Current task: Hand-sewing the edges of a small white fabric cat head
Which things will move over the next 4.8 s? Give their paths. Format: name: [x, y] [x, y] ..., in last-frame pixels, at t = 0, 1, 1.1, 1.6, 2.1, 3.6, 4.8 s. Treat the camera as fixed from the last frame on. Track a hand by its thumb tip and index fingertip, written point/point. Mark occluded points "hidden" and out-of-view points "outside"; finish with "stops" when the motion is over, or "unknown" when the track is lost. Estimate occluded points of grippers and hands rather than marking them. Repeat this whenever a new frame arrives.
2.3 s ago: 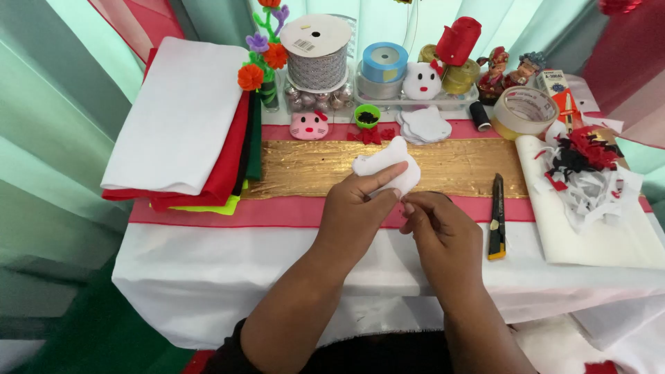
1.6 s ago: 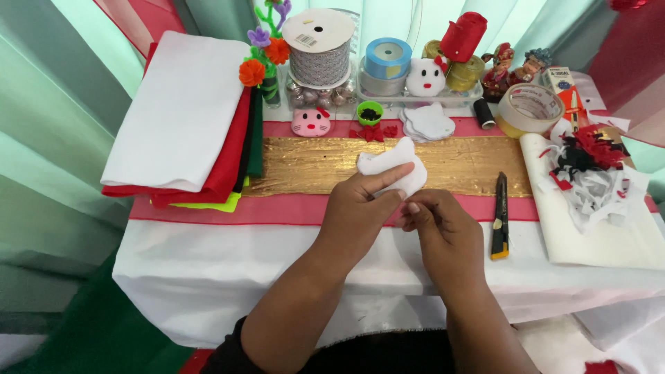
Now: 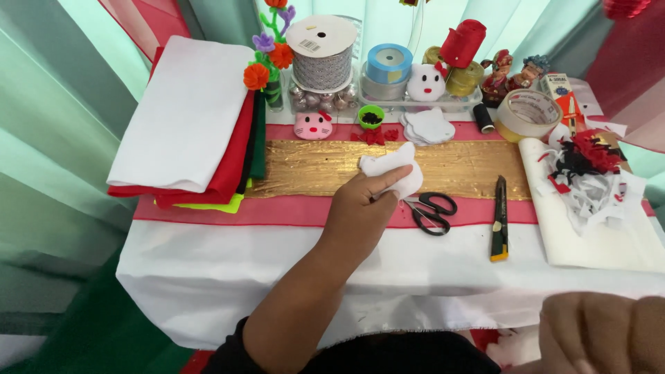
left hand: [391, 196]/[408, 166] [402, 196]/[407, 162] [403, 195]/[408, 161] [409, 195]/[413, 162] [408, 197]/[415, 163] [409, 201]/[417, 172] [408, 205]/[420, 175]

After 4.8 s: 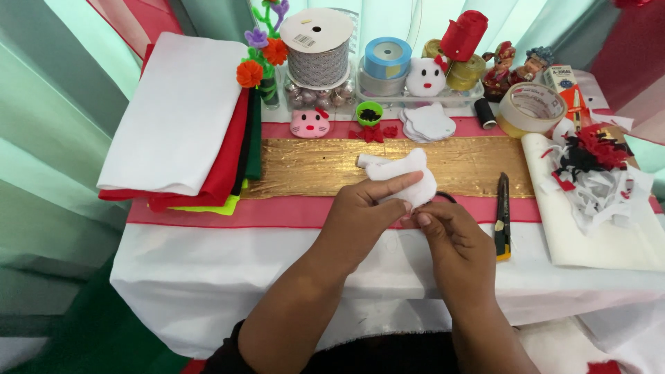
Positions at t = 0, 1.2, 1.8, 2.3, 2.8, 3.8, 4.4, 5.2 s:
sewing needle with white thread: [415, 211] [416, 211] [513, 358] [446, 257] [411, 205] [413, 209] [416, 210] [424, 210]
left hand: [407, 206]/[419, 174] [417, 209]/[431, 174] [392, 203]/[416, 174] [394, 199]/[412, 170] [409, 191]/[411, 159] [409, 198]/[413, 164] [411, 211]/[417, 176] [405, 207]/[419, 168]
right hand: [423, 216]/[418, 213] [422, 215]/[422, 202] [524, 350]/[514, 348] [404, 313]/[398, 307] [413, 208]/[410, 201] [416, 209]/[413, 205] [419, 208]/[414, 210] [433, 214]/[435, 209]

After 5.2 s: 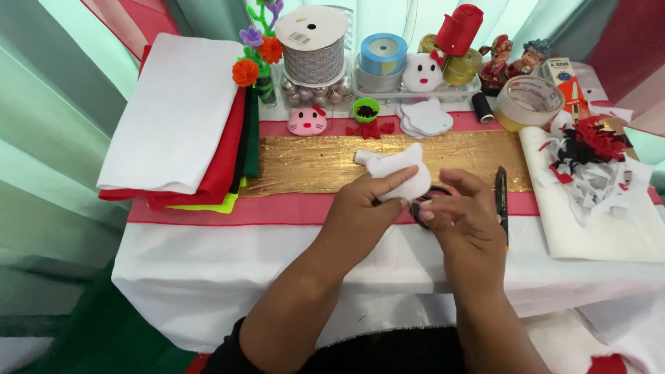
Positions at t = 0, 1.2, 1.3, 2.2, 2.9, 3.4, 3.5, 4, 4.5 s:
sewing needle with white thread: [418, 205] [445, 235] [416, 203] [413, 207] stops
left hand: [399, 202]/[413, 163] [403, 187]/[405, 164] [407, 189]/[409, 165] [410, 195]/[414, 170] [410, 197]/[415, 172] stops
right hand: [427, 209]/[429, 204] [459, 251]/[454, 241] [428, 218]/[423, 208] [419, 216]/[414, 210] stops

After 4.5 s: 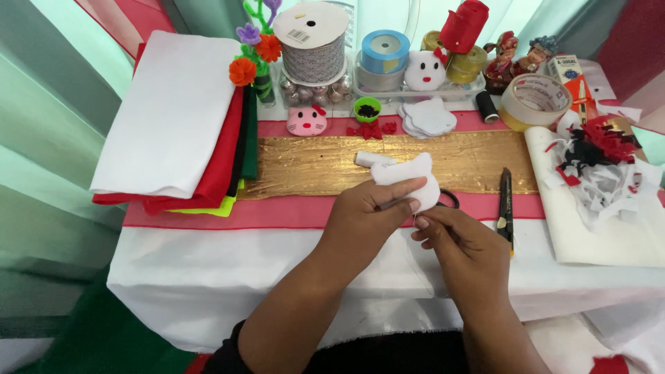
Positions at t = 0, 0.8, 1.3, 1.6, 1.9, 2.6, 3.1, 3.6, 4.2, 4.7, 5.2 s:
white fabric cat head: [407, 183] [406, 183] [405, 179] [404, 193] [399, 194] [392, 194] [393, 190] [386, 190] [384, 191] [381, 189] [392, 197]
sewing needle with white thread: [416, 215] [415, 215] [412, 216] [411, 222] [405, 222] [481, 263] hidden hidden [411, 202] [401, 210] [494, 256]
left hand: [416, 204]/[422, 178] [415, 202]/[420, 177] [413, 204]/[421, 177] [411, 217]/[418, 192] [405, 220]/[411, 194] [394, 216]/[410, 196] [392, 219]/[411, 208] [389, 215]/[404, 202] [388, 216]/[401, 202] [390, 213]/[402, 200] [394, 221]/[414, 213]
right hand: [422, 220]/[417, 216] [424, 221]/[417, 216] [422, 228]/[439, 212] [417, 230]/[414, 219] [413, 230]/[409, 220] [498, 281]/[502, 275] unknown

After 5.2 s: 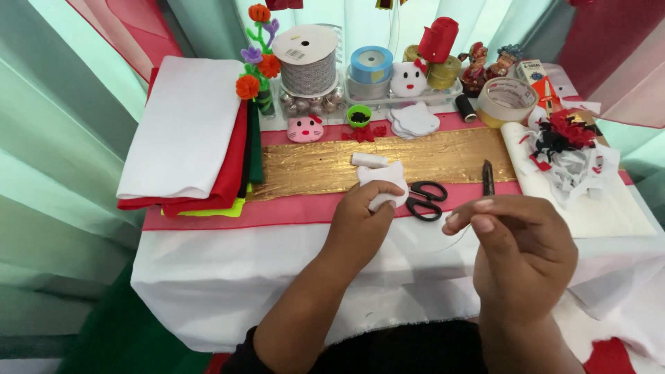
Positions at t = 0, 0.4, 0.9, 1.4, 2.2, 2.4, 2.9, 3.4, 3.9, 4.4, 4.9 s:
white fabric cat head: [383, 185] [383, 186] [384, 189] [384, 189] [387, 190] [387, 191] [383, 180] [375, 174] stops
sewing needle with white thread: [467, 216] [476, 129] [473, 153] [521, 159] [553, 157] [559, 152] [405, 198] [400, 200] stops
left hand: [387, 206]/[403, 198] [386, 207]/[403, 198] [386, 209]/[403, 198] [385, 209]/[402, 200] [387, 212]/[406, 202] [387, 213]/[406, 203] [390, 200]/[397, 192] [385, 193]/[390, 179] [387, 191]/[389, 177] [388, 191]/[389, 179] [387, 194]/[390, 182]
right hand: [478, 216]/[484, 206] [481, 141]/[490, 136] [478, 156]/[481, 154] [515, 164]/[528, 164] [543, 167]/[546, 167] [550, 164]/[550, 163] [414, 200]/[415, 196] [408, 203]/[402, 199] stops

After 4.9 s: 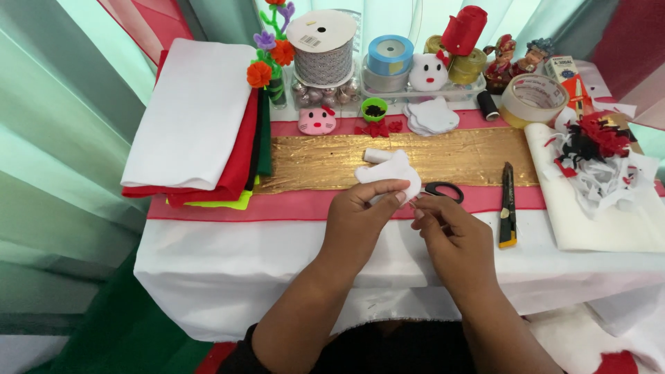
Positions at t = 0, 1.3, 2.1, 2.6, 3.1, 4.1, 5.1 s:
white fabric cat head: [390, 178] [404, 185] [381, 175] [388, 177] [396, 177] [425, 183] [437, 191]
sewing needle with white thread: [412, 207] [438, 184] hidden hidden hidden hidden hidden
left hand: [402, 196]/[406, 183] [408, 203]/[421, 174] [394, 190]/[397, 174] [397, 193]/[404, 179] [400, 192]/[411, 168] [403, 195]/[381, 148] [414, 207]/[419, 169]
right hand: [421, 210]/[413, 204] [423, 211]/[423, 204] outside unknown

